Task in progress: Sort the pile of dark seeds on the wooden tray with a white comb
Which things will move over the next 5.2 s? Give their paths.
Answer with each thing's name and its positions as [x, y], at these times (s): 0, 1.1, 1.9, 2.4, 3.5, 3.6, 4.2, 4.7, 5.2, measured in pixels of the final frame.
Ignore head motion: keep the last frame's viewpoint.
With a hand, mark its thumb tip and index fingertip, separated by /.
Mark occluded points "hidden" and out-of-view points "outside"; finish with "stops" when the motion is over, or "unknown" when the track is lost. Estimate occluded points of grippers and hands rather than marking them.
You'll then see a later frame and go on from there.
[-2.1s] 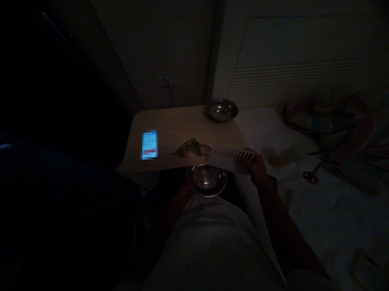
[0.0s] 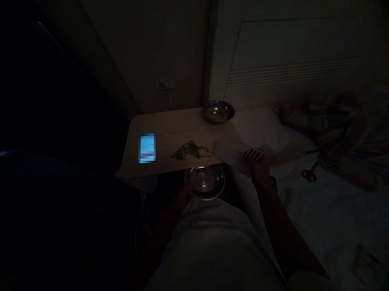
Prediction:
white comb: [237, 156] [234, 159] [232, 158] [228, 159] [218, 156] [220, 155] [226, 152] [225, 151] [223, 150]
right hand: [243, 156]/[247, 154] [238, 157]/[243, 154] [238, 158]/[242, 155] [234, 159]/[237, 156] [225, 156]/[228, 154] [227, 154]/[230, 152] [232, 151]/[235, 149] [230, 152]/[234, 150] [229, 152]/[232, 150]

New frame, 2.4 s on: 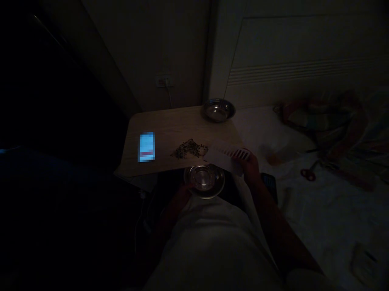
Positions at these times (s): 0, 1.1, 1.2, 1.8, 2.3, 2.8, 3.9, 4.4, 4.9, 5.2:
white comb: [227, 158] [218, 155] [220, 154] [226, 151] [225, 150] [223, 149] [221, 156] [222, 157] [224, 150] [222, 151]
left hand: [196, 184]/[195, 175] [196, 183]/[195, 174] [197, 183]/[196, 174] [194, 178]/[195, 172] [196, 185]/[195, 174] [196, 185]/[195, 174] [195, 185]/[194, 174] [194, 185]/[194, 177] [193, 188]/[192, 183] [195, 185]/[194, 184]
right hand: [234, 158]/[237, 155] [225, 155]/[228, 153] [226, 153]/[230, 151] [232, 150]/[235, 148] [230, 151]/[234, 149] [229, 151]/[232, 149] [228, 157]/[231, 155] [231, 156]/[233, 153] [231, 152]/[234, 150] [228, 152]/[231, 150]

